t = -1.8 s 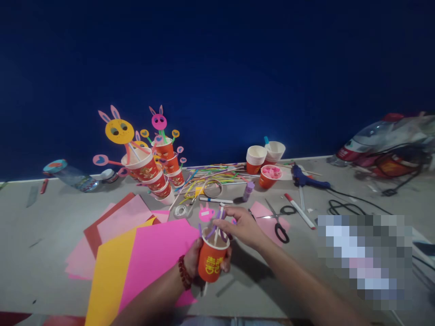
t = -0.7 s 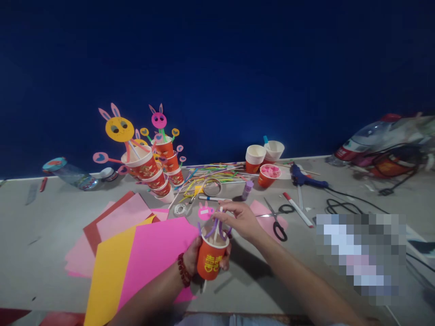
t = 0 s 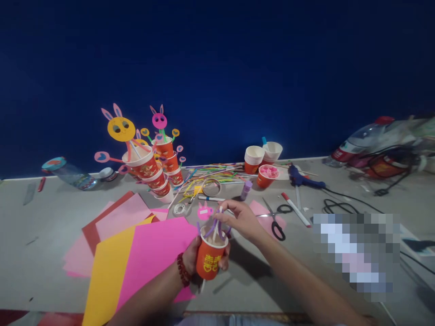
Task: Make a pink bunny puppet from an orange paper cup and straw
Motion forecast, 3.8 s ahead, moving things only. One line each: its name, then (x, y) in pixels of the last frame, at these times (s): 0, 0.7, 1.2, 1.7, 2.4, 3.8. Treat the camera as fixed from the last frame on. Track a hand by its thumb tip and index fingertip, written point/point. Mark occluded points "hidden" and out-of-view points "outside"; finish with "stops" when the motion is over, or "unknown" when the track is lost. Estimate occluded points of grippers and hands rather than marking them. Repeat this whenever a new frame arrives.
orange paper cup with purple and white straws: (211, 254) (211, 255) (213, 238) (215, 207) (219, 207) (225, 217)
left hand: (198, 235)/(225, 248) (198, 237)/(227, 246) (217, 239)/(216, 216) (227, 218)/(209, 186) (229, 216)/(213, 189) (235, 233)/(222, 198)
right hand: (214, 214)/(220, 217) (215, 220)/(219, 220) (228, 210)/(227, 202) (236, 198)/(236, 197) (236, 191)/(238, 199) (230, 194)/(229, 193)

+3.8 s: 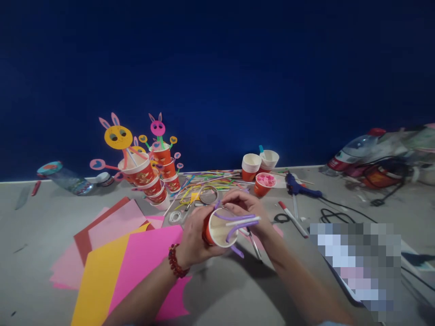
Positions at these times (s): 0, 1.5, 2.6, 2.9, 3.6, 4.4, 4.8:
orange paper cup with purple and white straws: (220, 228) (221, 232) (208, 226) (207, 227) (206, 227) (206, 225) (206, 222)
left hand: (229, 244)/(216, 208) (232, 252)/(217, 211) (221, 242)/(201, 206) (221, 238)/(202, 207) (221, 239)/(201, 207) (221, 241)/(199, 207) (218, 238)/(195, 205)
right hand: (224, 205)/(224, 203) (219, 213)/(220, 212) (226, 242)/(220, 240) (226, 242)/(220, 241) (221, 241)/(219, 244) (222, 240)/(220, 242) (221, 238)/(220, 237)

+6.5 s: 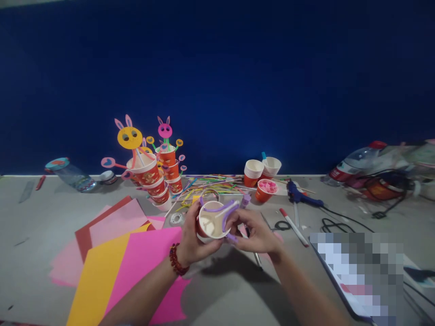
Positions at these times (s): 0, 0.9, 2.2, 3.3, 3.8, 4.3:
left hand: (220, 238)/(198, 203) (225, 232)/(202, 197) (222, 233)/(207, 197) (223, 232)/(205, 197) (222, 230)/(204, 196) (206, 204)/(204, 198)
right hand: (228, 237)/(228, 232) (224, 223)/(221, 202) (230, 227)/(229, 223) (229, 227)/(226, 215) (229, 227)/(226, 215) (252, 199)/(248, 191)

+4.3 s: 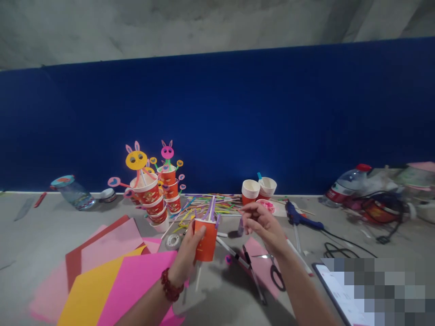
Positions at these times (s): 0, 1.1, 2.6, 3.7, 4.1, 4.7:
orange paper cup with purple and white straws: (205, 240) hidden (197, 272) (212, 253) stops
pink paper bunny head: hidden (199, 248) (224, 247) (223, 254) stops
right hand: (246, 219)/(242, 211) (205, 252)/(205, 244) (222, 254)/(229, 252) (230, 255)/(235, 251) (226, 259)/(224, 257) (227, 261)/(223, 260)

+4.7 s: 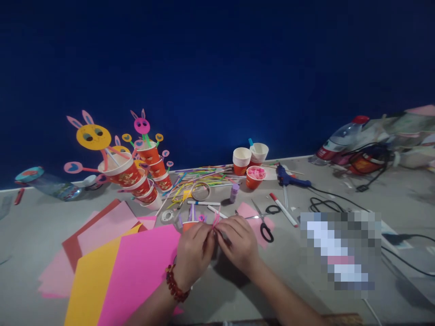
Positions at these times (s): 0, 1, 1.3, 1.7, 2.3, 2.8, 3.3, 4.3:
pink paper bunny head: (215, 223) (214, 223) (214, 223) (214, 224) (214, 223) (216, 226) (216, 227) (204, 232)
left hand: (210, 232)/(216, 233) (210, 233)/(216, 234) (210, 233)/(216, 232) (210, 232)/(216, 232) (205, 227)/(210, 232) (212, 232)/(217, 234) (211, 230)/(215, 234) (209, 236)/(208, 241)

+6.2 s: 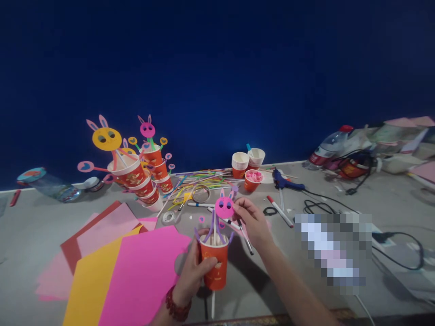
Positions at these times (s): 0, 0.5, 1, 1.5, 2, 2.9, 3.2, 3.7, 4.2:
pink paper bunny head: (224, 208) (216, 212) (215, 212) (214, 212) (216, 213) (221, 216) stops
left hand: (214, 256)/(208, 232) (214, 254)/(210, 233) (213, 255)/(207, 229) (214, 255)/(208, 229) (217, 257)/(212, 234) (222, 266)/(216, 234) stops
right hand: (233, 205)/(235, 211) (223, 207)/(227, 213) (222, 207)/(226, 214) (221, 208)/(225, 213) (215, 215)/(223, 213) (215, 220)/(215, 216) unknown

